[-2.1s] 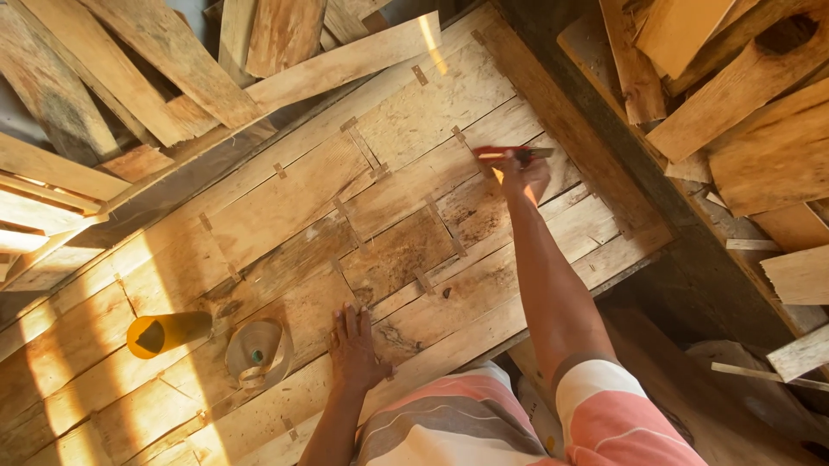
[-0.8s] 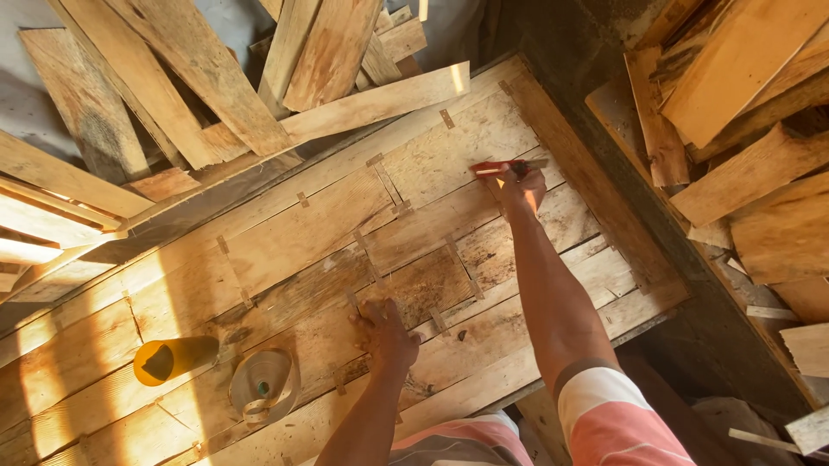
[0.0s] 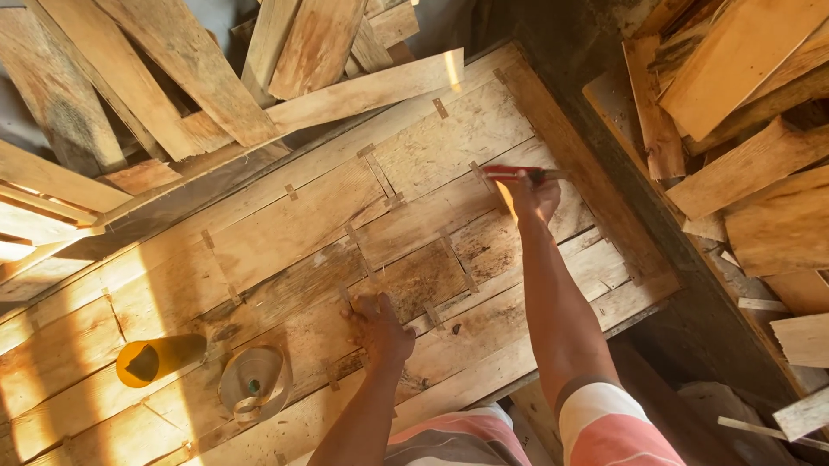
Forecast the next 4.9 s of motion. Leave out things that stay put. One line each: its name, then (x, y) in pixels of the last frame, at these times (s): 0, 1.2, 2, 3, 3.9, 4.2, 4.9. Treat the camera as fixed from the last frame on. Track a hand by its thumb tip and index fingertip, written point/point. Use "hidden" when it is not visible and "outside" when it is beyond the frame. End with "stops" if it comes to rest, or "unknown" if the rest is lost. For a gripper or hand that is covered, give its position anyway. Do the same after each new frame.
red utility knife: (521, 173) (590, 174) (595, 170) (557, 135) (466, 99) stops
right hand: (518, 168)/(522, 174) (591, 167)/(590, 181) (591, 168)/(595, 180) (556, 129)/(558, 139) (470, 99)/(483, 106) (466, 94)/(474, 101) (468, 97)/(479, 105)

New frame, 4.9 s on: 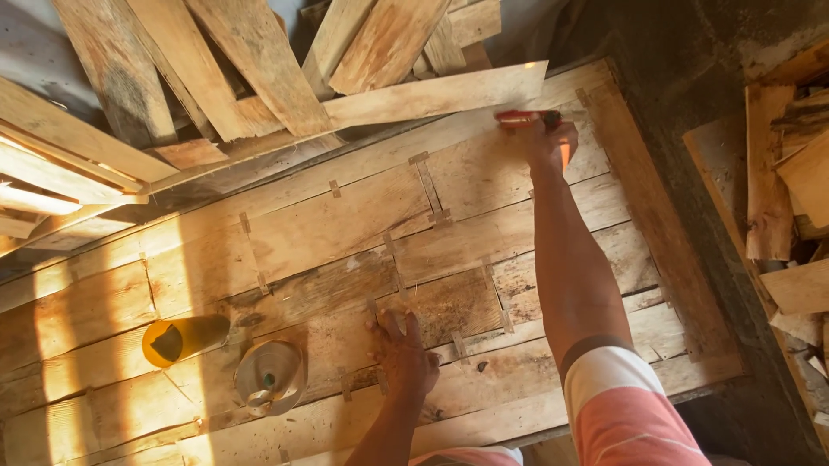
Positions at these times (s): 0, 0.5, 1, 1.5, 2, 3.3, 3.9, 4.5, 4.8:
red utility knife: (532, 118) (520, 140) (451, 153) (455, 147) (456, 154) (487, 212) (486, 222) (449, 245) (436, 234)
left hand: (434, 355)/(410, 311) (433, 356)/(410, 310) (437, 357)/(411, 310) (437, 355)/(411, 309) (437, 356)/(411, 309) (439, 357)/(412, 308) (442, 357)/(413, 312) (443, 362)/(414, 316) (430, 383)/(403, 335)
right hand: (539, 112)/(550, 122) (514, 136)/(520, 143) (448, 149)/(458, 159) (446, 147)/(457, 154) (455, 152)/(469, 164) (477, 211)/(485, 216) (485, 219)/(489, 225) (456, 241)/(472, 250) (436, 229)/(451, 237)

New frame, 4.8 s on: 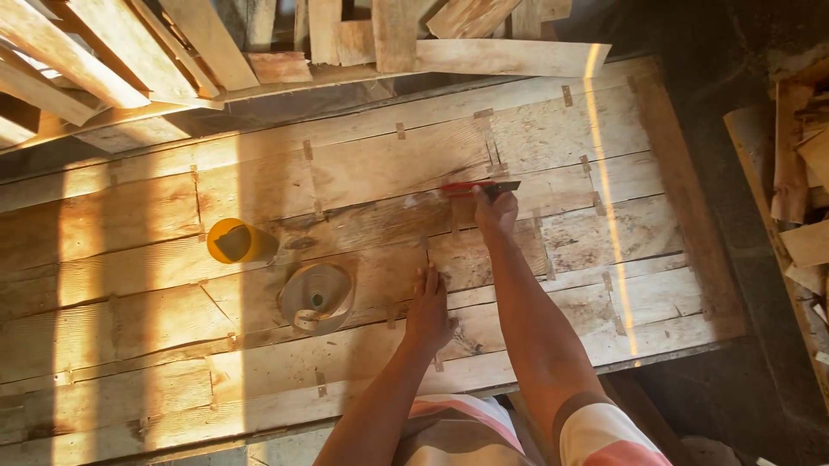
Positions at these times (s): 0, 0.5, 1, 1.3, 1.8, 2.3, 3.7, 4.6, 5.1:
red utility knife: (479, 188) (489, 176) (493, 197) (501, 230) (467, 320) (430, 315) stops
long pale veneer strip: (510, 57) (510, 57) (510, 57) (510, 57) (510, 57) (510, 57) (525, 45) (518, 51) (528, 41)
wide brownish veneer plank: (395, 32) (395, 32) (395, 32) (395, 32) (395, 32) (395, 32) (395, 32) (395, 32) (409, 19)
left hand: (459, 320)/(439, 274) (453, 339)/(436, 277) (448, 347)/(437, 282) (446, 349)/(437, 288) (396, 370)/(388, 347) (408, 348)/(394, 321) (420, 300)/(385, 272) stops
right hand: (478, 185)/(488, 196) (480, 171)/(489, 182) (491, 191)/(498, 202) (501, 228)/(511, 240) (467, 308)/(474, 302) (437, 322)/(445, 309) (517, 56)/(523, 19) (443, 69)/(450, 55) (405, 25)/(411, 22)

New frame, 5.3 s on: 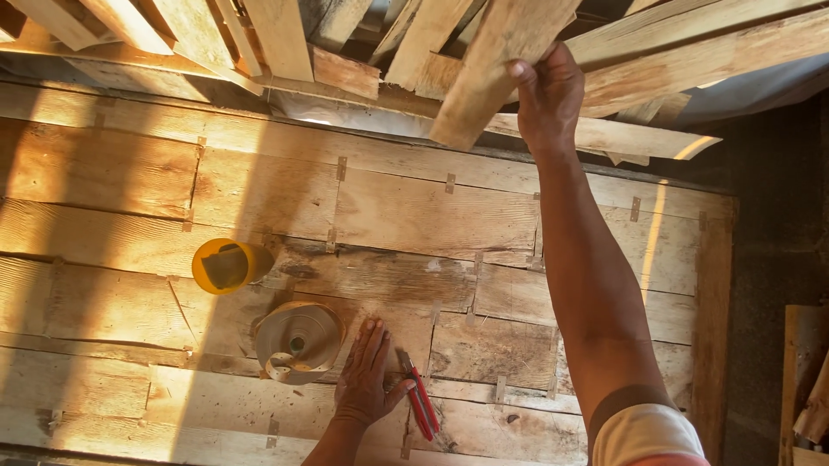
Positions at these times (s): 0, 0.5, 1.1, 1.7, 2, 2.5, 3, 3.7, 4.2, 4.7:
roll of brown tape: (298, 342) (298, 342) (298, 342) (298, 342) (303, 350) (319, 335) (417, 363) (532, 414) (446, 330) (438, 322)
wide brownish veneer plank: (500, 62) (468, 39) (479, 52) (501, 64) stops
left hand: (414, 381)/(383, 330) (413, 383)/(384, 332) (414, 382)/(385, 331) (420, 393)/(392, 334) (411, 401)/(400, 356) outside/(377, 448) outside/(383, 448) (449, 436)/(458, 412) (309, 445)/(307, 435) outside
right hand: (511, 60)/(516, 58) (490, 19)/(497, 16) (514, 33)/(530, 23) (360, 312)/(358, 284) (306, 417)/(283, 370) (316, 377)/(307, 358) (406, 411)/(413, 392) (511, 456)/(528, 436) (427, 374)/(433, 357) (426, 359)/(423, 345)

